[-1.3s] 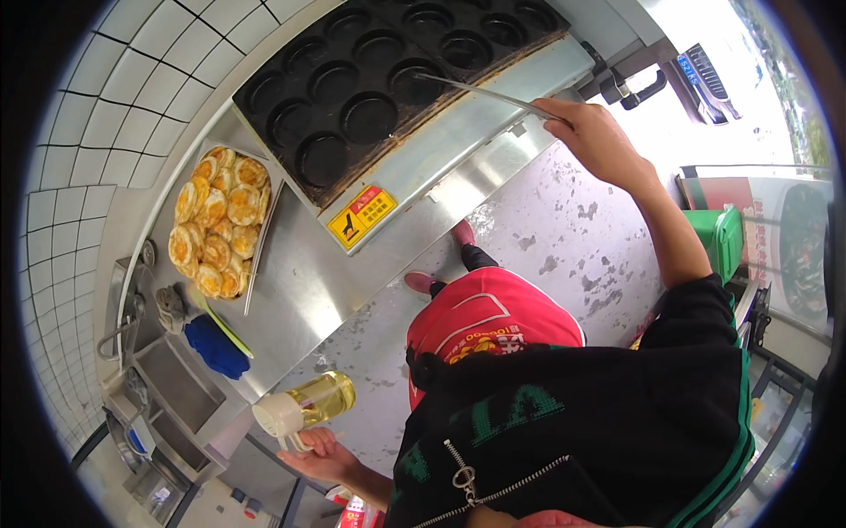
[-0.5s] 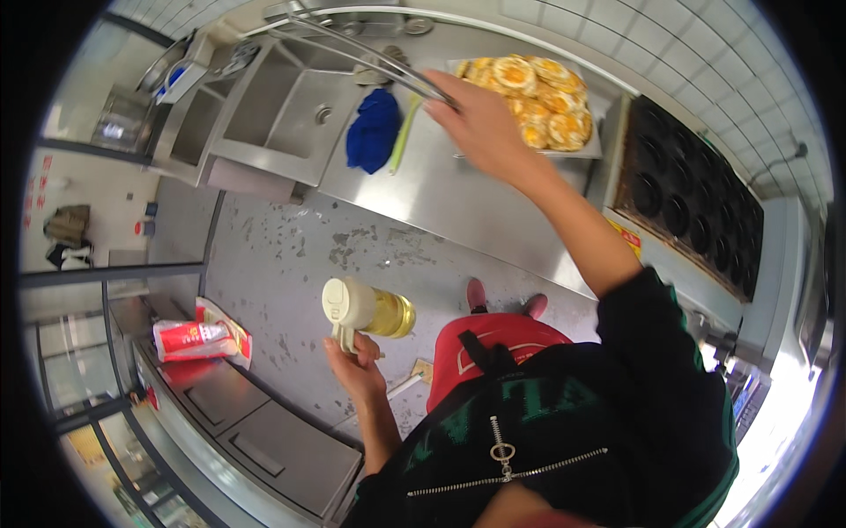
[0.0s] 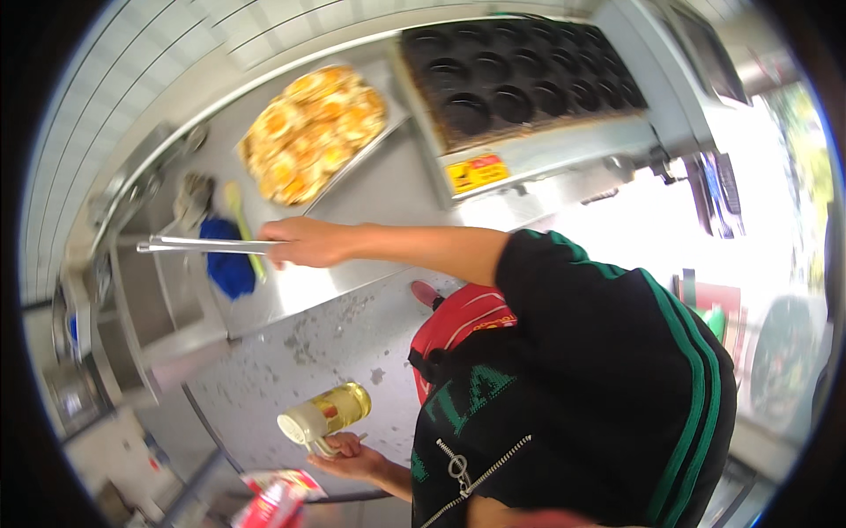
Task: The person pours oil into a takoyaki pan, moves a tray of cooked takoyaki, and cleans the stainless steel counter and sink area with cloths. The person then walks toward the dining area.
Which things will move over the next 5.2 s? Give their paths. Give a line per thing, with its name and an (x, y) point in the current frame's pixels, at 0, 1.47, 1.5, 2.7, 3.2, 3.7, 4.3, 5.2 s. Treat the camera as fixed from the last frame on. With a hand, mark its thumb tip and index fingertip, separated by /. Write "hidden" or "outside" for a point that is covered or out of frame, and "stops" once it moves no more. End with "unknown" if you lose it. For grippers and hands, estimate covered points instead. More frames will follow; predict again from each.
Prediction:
clear oil bottle with cream lid and handle: (325, 413) (437, 301) (435, 306) (367, 345) (365, 369) (361, 378) (367, 333) (500, 16)
long metal tongs: (214, 246) (607, 91) (599, 89) (518, 34) (489, 28) (492, 39) (610, 77) (709, 140)
left hand: (304, 459)/(332, 449) (404, 358)/(447, 356) (400, 363)/(443, 360) (331, 400)/(371, 397) (334, 422)/(371, 415) (331, 431)/(369, 422) (325, 388)/(369, 384) outside
right hand: (278, 263)/(270, 255) (651, 119)/(641, 109) (649, 120)/(638, 111) (560, 42)/(551, 26) (537, 39)/(527, 29) (542, 45)/(530, 30) outside (720, 185)/(714, 173)

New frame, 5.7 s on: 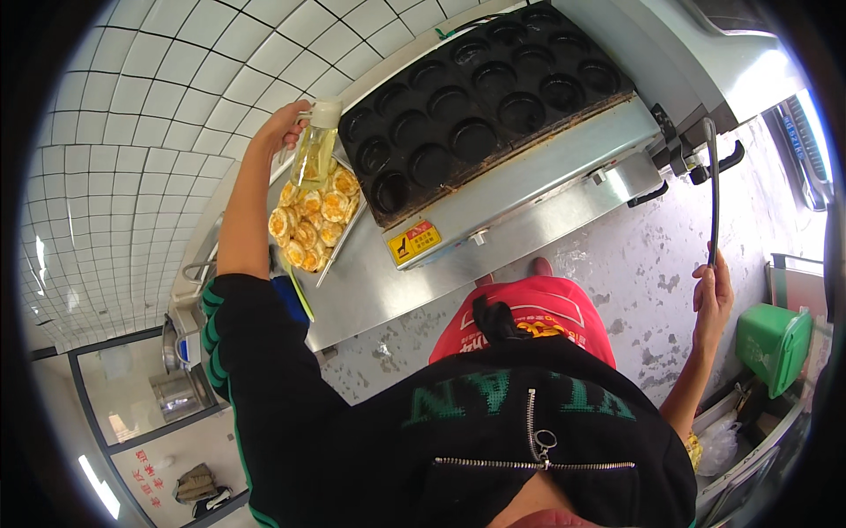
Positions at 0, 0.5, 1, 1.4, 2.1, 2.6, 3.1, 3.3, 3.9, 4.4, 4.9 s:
clear oil bottle with cream lid and handle: (316, 145) (318, 147) (307, 153) (309, 141) (382, 66) (393, 65) (396, 60) (399, 57) (393, 62) (389, 68) (384, 72)
long metal tongs: (715, 194) (724, 219) (713, 226) (707, 220) (722, 232) (735, 237) (733, 232) (733, 233) (730, 233) (726, 229) (722, 223)
left hand: (310, 99)/(297, 121) (316, 105)/(303, 125) (306, 105)/(294, 132) (309, 92)/(300, 117) (391, 23)/(376, 41) (411, 30)/(394, 42) (414, 22)/(393, 36) (411, 14)/(391, 30) (406, 15)/(389, 35) (400, 22)/(386, 43) (393, 29)/(377, 47)
right hand: (709, 266)/(712, 246) (707, 294)/(714, 272) (694, 302)/(704, 280) (691, 294)/(702, 273) (706, 295)/(715, 279) (716, 299)/(725, 283) (718, 293)/(726, 277) (718, 292)/(726, 276) (714, 293)/(723, 278) (711, 289)/(720, 274) (707, 285)/(716, 268)

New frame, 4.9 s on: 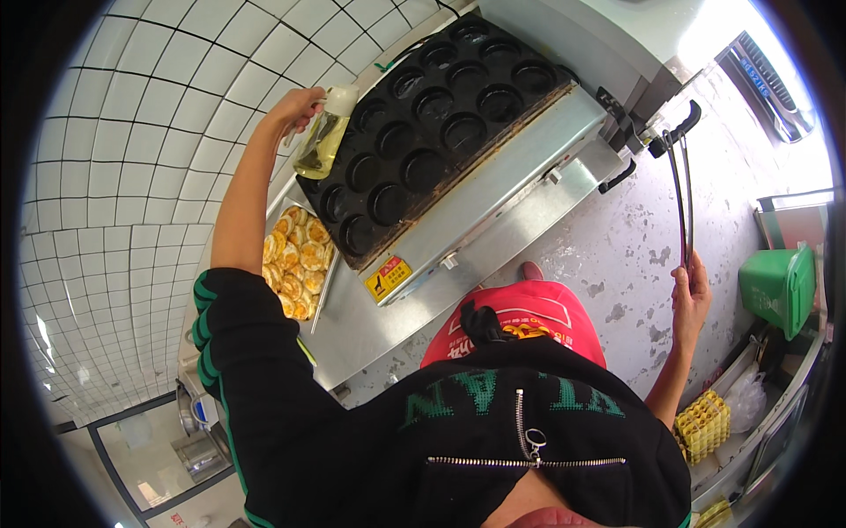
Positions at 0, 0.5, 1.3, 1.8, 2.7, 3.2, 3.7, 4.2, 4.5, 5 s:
clear oil bottle with cream lid and handle: (326, 132) (320, 144) (305, 195) (303, 193) (305, 198) (302, 201) (304, 196) (309, 191) stops
long metal tongs: (685, 202) (678, 199) (650, 186) (646, 189) (646, 191) (649, 195) stops
left hand: (326, 89)/(315, 110) (323, 95)/(307, 127) (303, 157)/(288, 181) (302, 161)/(289, 183) (303, 160)/(288, 184) (303, 169)/(287, 191) (304, 158)/(288, 183) (309, 155)/(293, 179) stops
right hand: (680, 269)/(688, 249) (675, 267)/(683, 247) (654, 258)/(661, 235) (649, 260)/(658, 238) (651, 264)/(659, 241) (653, 267)/(661, 243) stops

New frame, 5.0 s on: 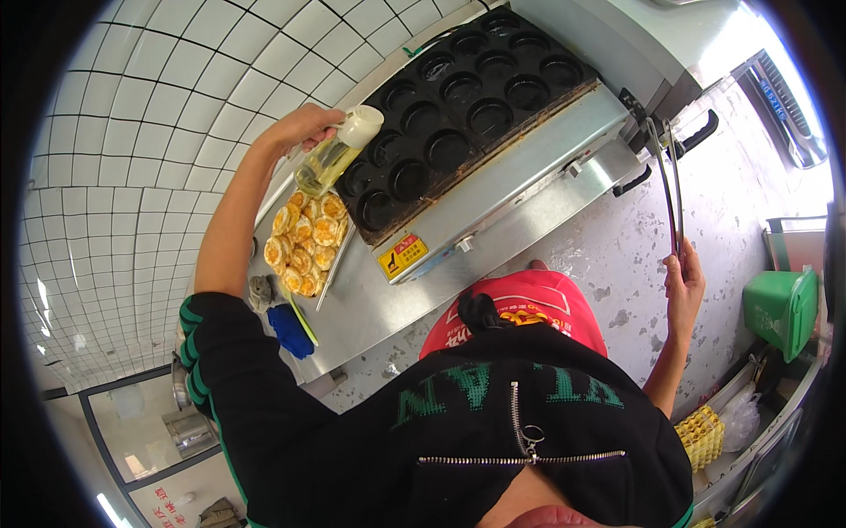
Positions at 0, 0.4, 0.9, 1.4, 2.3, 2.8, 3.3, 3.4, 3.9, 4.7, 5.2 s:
clear oil bottle with cream lid and handle: (338, 150) (358, 126) (385, 107) (376, 116) (373, 116) (378, 116) (379, 108) (377, 109) (380, 111) (363, 126) (391, 138)
left hand: (346, 112)/(324, 136) (363, 81)/(343, 109) (393, 68)/(375, 88) (384, 73)/(368, 97) (386, 72)/(369, 96) (384, 74)/(370, 99) (389, 65)/(373, 93) (386, 66)/(372, 92) (388, 65)/(372, 93) (374, 84)/(359, 110) (403, 96)/(380, 126)

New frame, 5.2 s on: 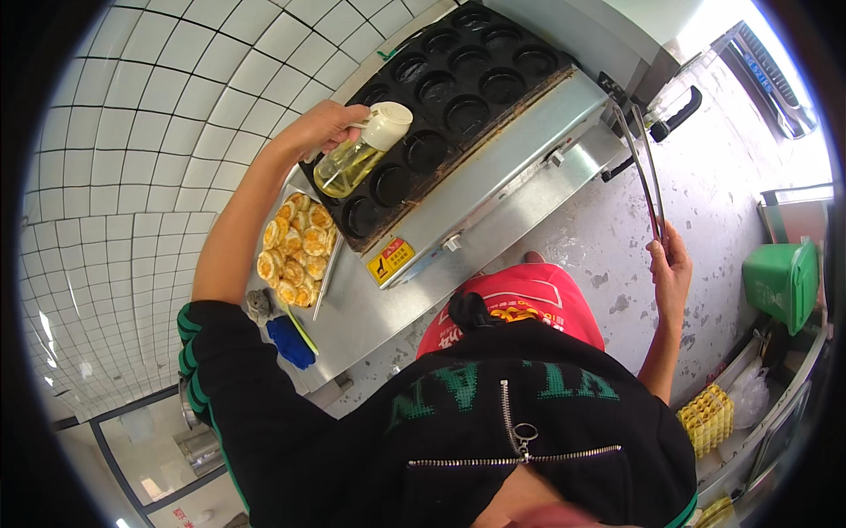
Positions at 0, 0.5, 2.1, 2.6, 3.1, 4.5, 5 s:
clear oil bottle with cream lid and handle: (361, 150) (376, 147) (364, 150) (302, 205) (283, 234) (389, 199) (390, 188)
long metal tongs: (648, 172) (650, 172) (489, 256) (362, 285) (365, 275) stops
left hand: (369, 108)/(350, 140) (384, 114)/(361, 142) (372, 119)/(351, 147) (278, 164)/(288, 191) (275, 236)/(290, 234) (329, 320)/(331, 316) (325, 317)/(327, 314)
right hand: (653, 241)/(661, 222) (656, 242)/(664, 222) (546, 282)/(534, 254) (375, 324)/(372, 296) (345, 320)/(347, 310) (379, 162)/(396, 184) (378, 153)/(394, 176)

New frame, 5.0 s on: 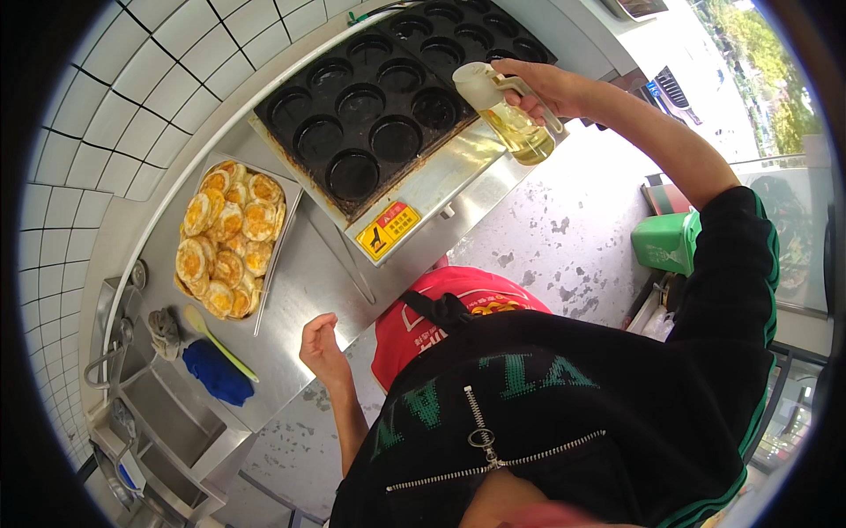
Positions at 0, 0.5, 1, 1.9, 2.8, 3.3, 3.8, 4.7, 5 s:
clear oil bottle with cream lid and handle: (504, 115) (499, 132) (454, 153) (424, 154) (441, 162) (425, 153) (430, 152) (440, 106) (445, 72)
left hand: (326, 322)/(329, 317) (319, 325)/(322, 320) (309, 336)/(313, 331) (298, 346)/(300, 341) (294, 346)/(297, 342) stops
right hand: (498, 73)/(522, 100) (495, 93)/(519, 118) (449, 107)/(479, 136) (412, 104)/(441, 136) (428, 115)/(451, 143) (412, 105)/(442, 135) (416, 104)/(448, 136) (432, 39)/(462, 78) (433, 19)/(457, 45)

